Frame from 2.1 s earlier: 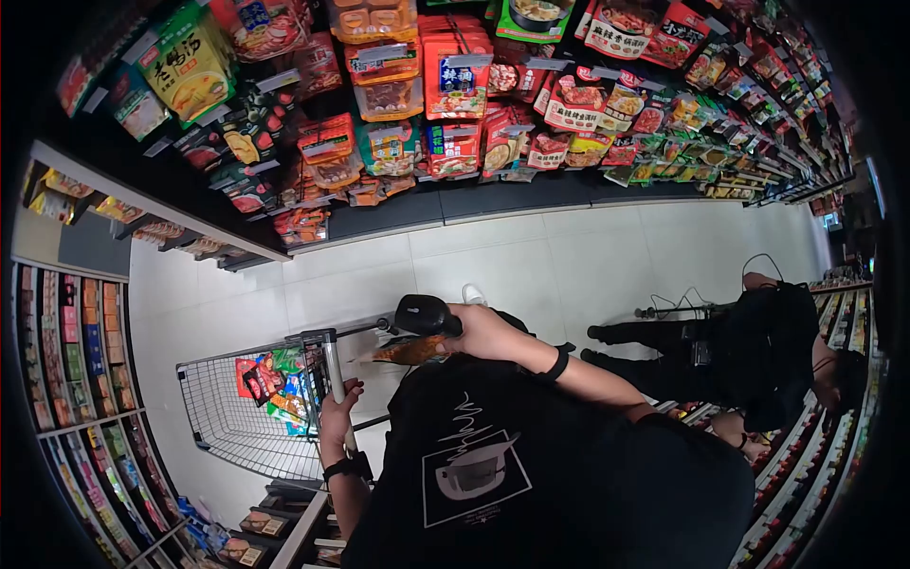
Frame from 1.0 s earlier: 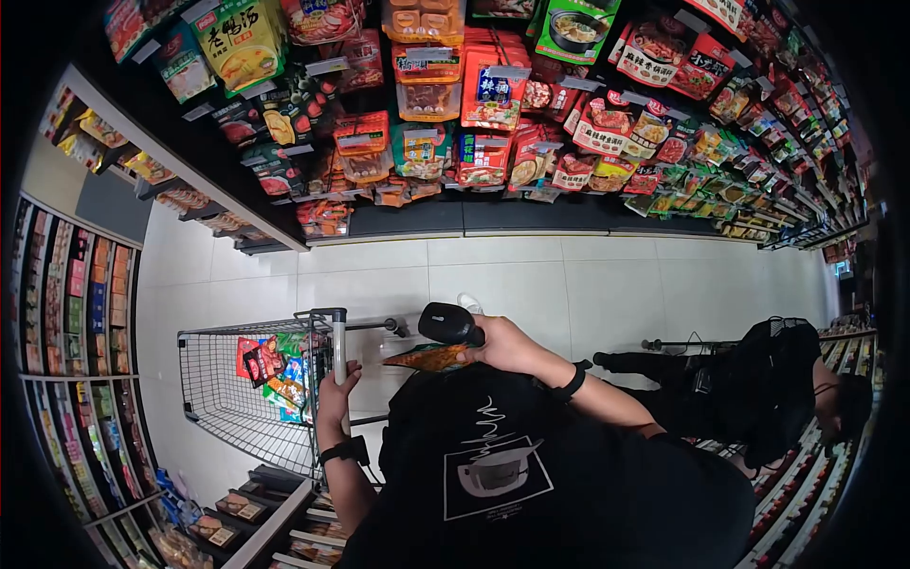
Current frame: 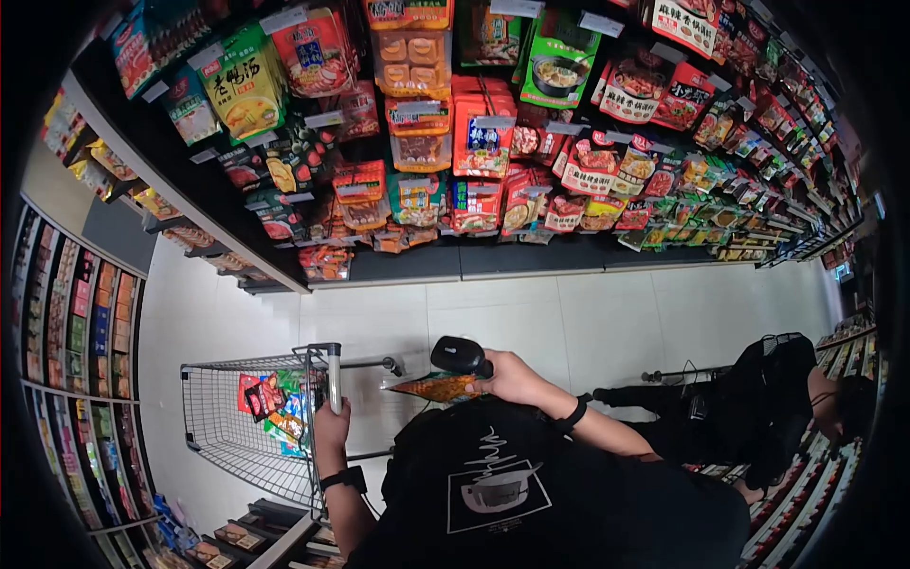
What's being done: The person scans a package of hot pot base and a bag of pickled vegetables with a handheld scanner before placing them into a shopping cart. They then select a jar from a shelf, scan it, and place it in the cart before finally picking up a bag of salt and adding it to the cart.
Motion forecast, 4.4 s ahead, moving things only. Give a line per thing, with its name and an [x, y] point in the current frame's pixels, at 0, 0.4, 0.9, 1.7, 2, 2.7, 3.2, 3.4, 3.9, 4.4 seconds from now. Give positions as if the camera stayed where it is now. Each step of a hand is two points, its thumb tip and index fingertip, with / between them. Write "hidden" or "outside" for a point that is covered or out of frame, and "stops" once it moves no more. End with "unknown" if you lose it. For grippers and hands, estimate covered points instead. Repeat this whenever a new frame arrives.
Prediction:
black handheld barcode scanner: [459, 356] [480, 335] [545, 271] [645, 218] [664, 194] [734, 208] [759, 219] [760, 211] [757, 205] [768, 212]
green and orange bag of pickled vegetables: [435, 387] [456, 366] [526, 296] [630, 229] [650, 204] [724, 214] [749, 221] [752, 214] [753, 209] [764, 218]
wire shopping cart: [260, 420] [264, 412] [297, 392] [386, 330] [430, 302] [574, 267] [628, 255] [635, 253] [663, 243] [702, 244]
left hand: [346, 401]/[342, 402] [354, 417]/[342, 427] [355, 408]/[348, 422] [433, 348]/[419, 358] [478, 317]/[467, 330] [595, 276]/[589, 289] [643, 266]/[634, 278] [649, 267]/[643, 280] [676, 258]/[669, 271] [707, 256]/[704, 265]
right hand: [469, 389]/[470, 367] [485, 367]/[486, 346] [553, 301]/[549, 280] [652, 237]/[646, 227] [670, 210]/[665, 203] [736, 220]/[734, 218] [758, 229]/[757, 227] [761, 220]/[758, 217] [761, 215]/[757, 211] [771, 222]/[767, 217]

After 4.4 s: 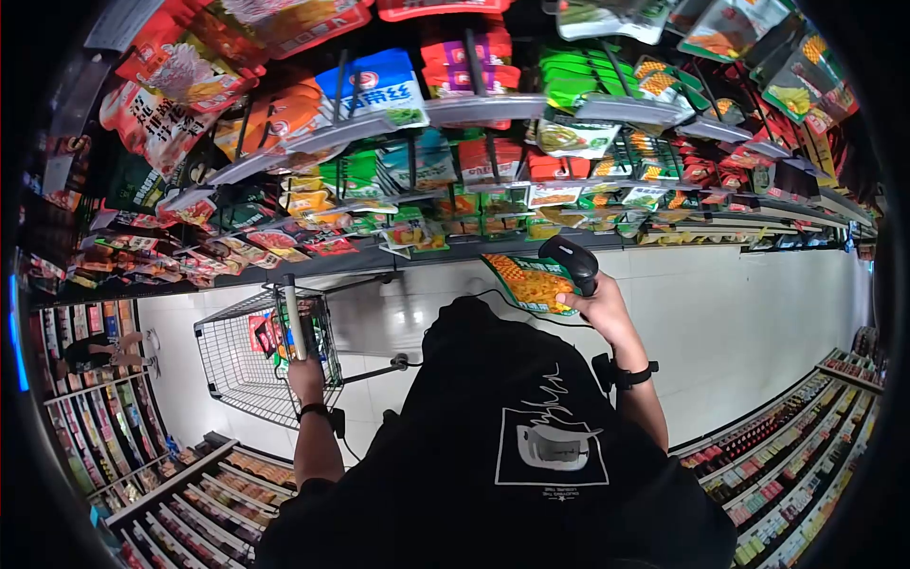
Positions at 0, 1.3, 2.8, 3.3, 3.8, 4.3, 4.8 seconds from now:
black handheld barcode scanner: [570, 262] [716, 294] [810, 304] [818, 311] [833, 280] [839, 284] [847, 318]
green and orange bag of pickled vegetables: [532, 283] [694, 301] [800, 310] [809, 312] [827, 284] [835, 286] [844, 318]
wire shopping cart: [266, 351] [373, 354] [631, 366] [672, 350] [700, 326] [739, 321] [783, 333]
left hand: [310, 355]/[305, 365] [414, 350]/[409, 362] [653, 327]/[636, 339] [687, 318]/[671, 334] [710, 316]/[695, 329] [743, 324]/[733, 334] [784, 330]/[776, 338]
right hand: [558, 297]/[566, 274] [706, 319]/[709, 305] [806, 323]/[805, 312] [814, 325]/[813, 317] [832, 295]/[830, 285] [838, 296]/[836, 288] [846, 327]/[845, 321]

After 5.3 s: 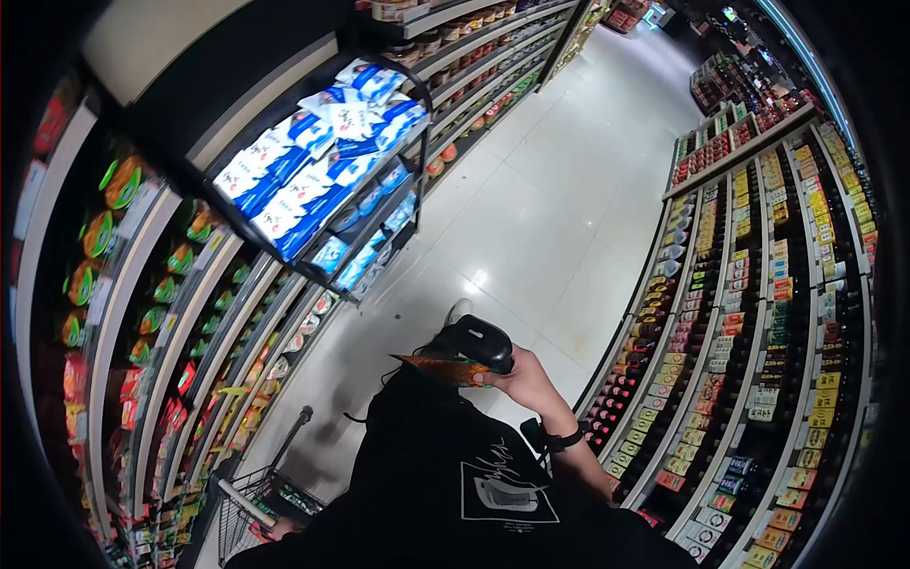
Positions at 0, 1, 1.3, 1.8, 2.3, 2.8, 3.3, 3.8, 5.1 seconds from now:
black handheld barcode scanner: [483, 343] [655, 154] [683, 139] [663, 106] [651, 68] [653, 53] [626, 31] [612, 22] [621, 14]
green and orange bag of pickled vegetables: [446, 370] [635, 163] [668, 145] [659, 108] [646, 71] [650, 55] [628, 39] [621, 28] [626, 22]
wire shopping cart: [267, 515] [386, 404] [453, 352] [522, 236] [548, 159] [587, 177] [626, 130] [628, 90] [634, 36]
left hand: [271, 503]/[274, 512] [414, 381]/[413, 398] [485, 328]/[482, 345] [533, 209]/[530, 223] [554, 142]/[553, 153] [591, 160]/[593, 171] [623, 119]/[621, 124] [627, 85]/[627, 89] [629, 33]/[621, 34]
right hand: [476, 378]/[479, 354] [656, 172]/[652, 166] [684, 152]/[680, 148] [669, 114]/[663, 109] [656, 75]/[650, 73] [658, 59]/[656, 59] [636, 39]/[631, 39] [625, 28]/[616, 29] [632, 20]/[624, 19]

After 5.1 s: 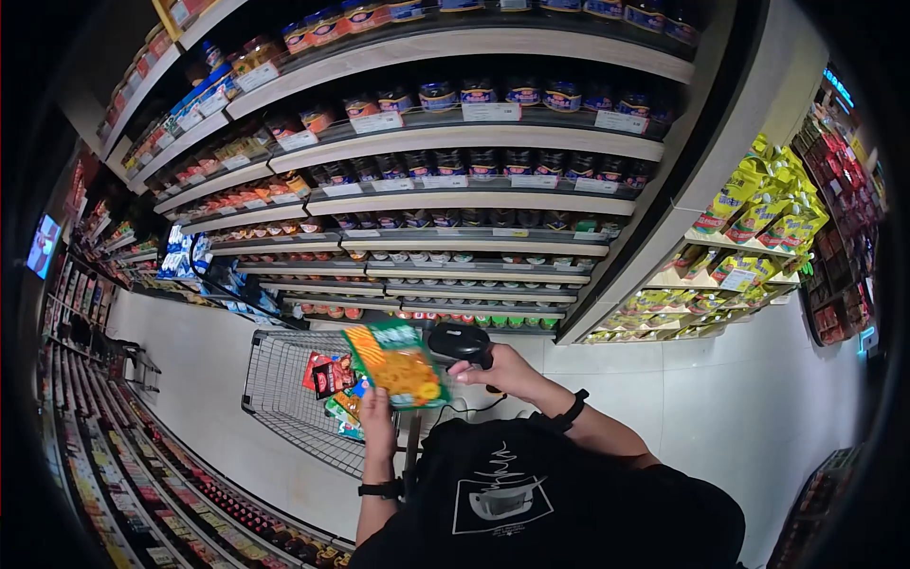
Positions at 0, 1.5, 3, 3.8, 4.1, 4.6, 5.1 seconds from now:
black handheld barcode scanner: [461, 344] [541, 361] [529, 358] [530, 358] [532, 358] [525, 355] [531, 358]
green and orange bag of pickled vegetables: [398, 364] [326, 409] stops
blue-lidded jar with orange label: [361, 107] [361, 107] [359, 105] [333, 99] [319, 100] [318, 100] [348, 101]
left hand: [380, 386]/[385, 375] [346, 122]/[333, 105] [378, 104]/[346, 115] [361, 94]/[329, 107] [350, 94]/[315, 102] [352, 98]/[314, 102] [376, 102]/[342, 121]
right hand: [460, 379]/[455, 359] [524, 390]/[527, 378] [513, 386]/[516, 378] [516, 388]/[518, 374] [518, 386]/[519, 379] [512, 384]/[513, 371] [518, 386]/[519, 376]

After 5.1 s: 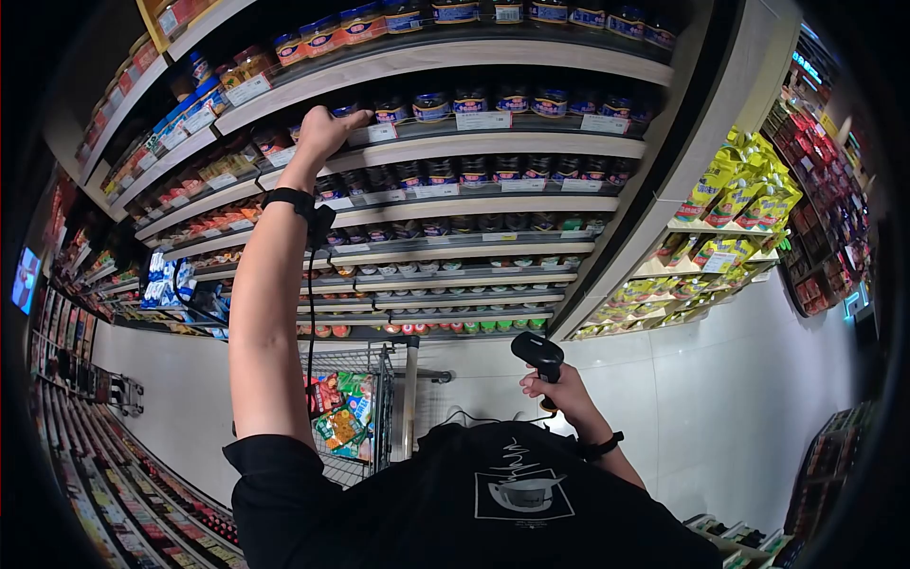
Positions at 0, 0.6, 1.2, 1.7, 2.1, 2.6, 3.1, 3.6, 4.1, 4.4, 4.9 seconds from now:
black handheld barcode scanner: [537, 354] [537, 355] [535, 352] [548, 355] [548, 356] [546, 356] [545, 358] [543, 356] [531, 349] [525, 344] [520, 342]
dark jar with blue lid and blue label: [431, 107] [431, 107] [431, 107] [431, 107] [434, 100] [429, 100] [423, 92] [415, 113] [424, 216] [415, 240] [393, 270]
left hand: [370, 114]/[334, 133] [356, 106]/[334, 131] [380, 104]/[365, 97] [441, 98]/[419, 100] [450, 100]/[424, 79] [457, 109]/[414, 119] [451, 103]/[409, 104] [451, 117]/[417, 93] [389, 197]/[434, 179] [380, 219]/[425, 208] [354, 246]/[407, 238]
right hand: [528, 383]/[527, 373] [527, 385]/[527, 374] [525, 383]/[526, 369] [535, 385]/[538, 372] [536, 386]/[539, 373] [533, 383]/[534, 379] [534, 386]/[533, 381] [533, 383]/[532, 380] [523, 377]/[523, 373] [518, 372]/[517, 368] [512, 371]/[513, 365]

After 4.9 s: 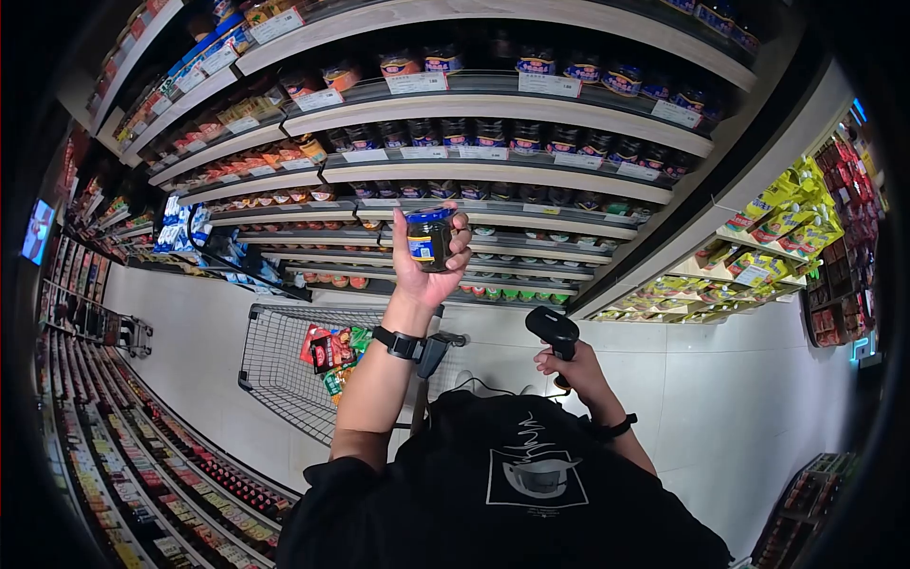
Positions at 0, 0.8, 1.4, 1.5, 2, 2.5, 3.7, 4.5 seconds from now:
black handheld barcode scanner: [553, 329] [536, 334] [474, 333] [470, 334] [480, 343] [499, 341] [539, 361] [540, 376]
dark jar with blue lid and blue label: [431, 239] [358, 289] [305, 352] [304, 358] [309, 394] [365, 403] [373, 413] [373, 413]
left hand: [390, 209]/[452, 206] [321, 270]/[369, 253] [273, 343]/[305, 317] [273, 349]/[304, 324] [296, 374]/[305, 377] [357, 399]/[352, 399] [354, 410]/[350, 411] [364, 415]/[361, 416]
right hand: [541, 359]/[542, 352] [526, 366]/[527, 358] [475, 365]/[477, 363] [471, 365]/[472, 364] [483, 374]/[481, 363] [495, 369]/[496, 359] [532, 388]/[535, 375] [530, 403]/[535, 391]

